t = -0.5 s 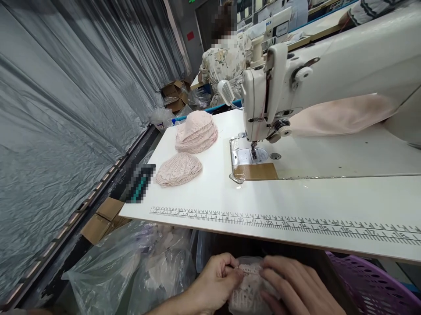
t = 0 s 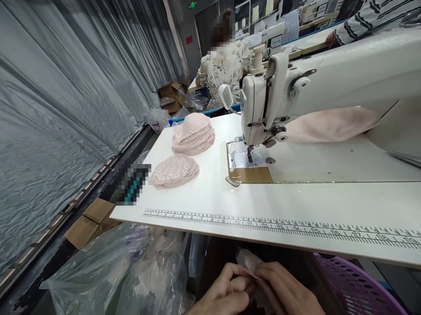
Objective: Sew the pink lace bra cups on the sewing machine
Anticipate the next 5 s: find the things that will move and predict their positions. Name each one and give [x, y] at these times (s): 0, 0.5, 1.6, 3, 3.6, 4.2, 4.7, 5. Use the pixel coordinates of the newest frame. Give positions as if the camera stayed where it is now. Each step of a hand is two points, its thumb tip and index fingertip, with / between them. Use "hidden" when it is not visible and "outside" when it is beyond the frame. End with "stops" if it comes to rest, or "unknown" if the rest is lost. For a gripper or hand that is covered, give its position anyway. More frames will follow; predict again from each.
pink lace bra cup with sheer lining: [255, 278] [258, 292] [265, 303] [268, 302] [270, 311] [271, 314] outside outside
left hand: [253, 296]/[248, 279] [236, 277]/[252, 278] [267, 306]/[260, 299] [251, 300]/[260, 299] outside/[266, 310] outside outside outside

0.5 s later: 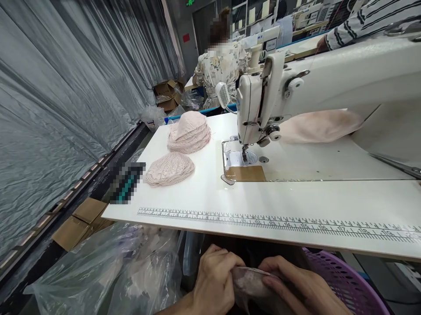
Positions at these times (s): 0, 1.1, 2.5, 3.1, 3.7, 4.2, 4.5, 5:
pink lace bra cup with sheer lining: [251, 287] [258, 296] [261, 296] [262, 304] [263, 308] [261, 308] [255, 312] [253, 313]
left hand: [230, 273]/[245, 273] [260, 299]/[252, 294] [244, 295]/[253, 293] outside/[258, 304] outside/[254, 314] [257, 314]/[256, 309] outside/[250, 314] [239, 314]/[248, 313]
right hand: [262, 274]/[260, 282] [258, 279]/[272, 296] [260, 276]/[278, 293] [272, 280]/[278, 303] [273, 311]/outside [264, 307]/outside [263, 307]/outside [267, 306]/outside

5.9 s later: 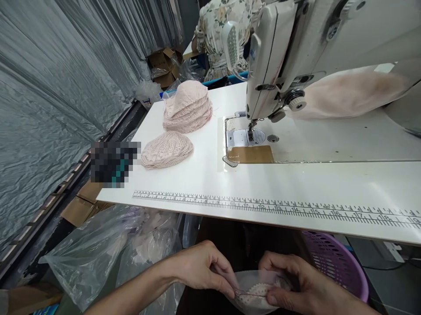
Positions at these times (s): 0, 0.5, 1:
left hand: [241, 303]/[244, 292] outside/[250, 296] [249, 308]/[243, 296]
right hand: [268, 296]/[269, 291] [266, 301]/[260, 291] [267, 299]/[269, 293]

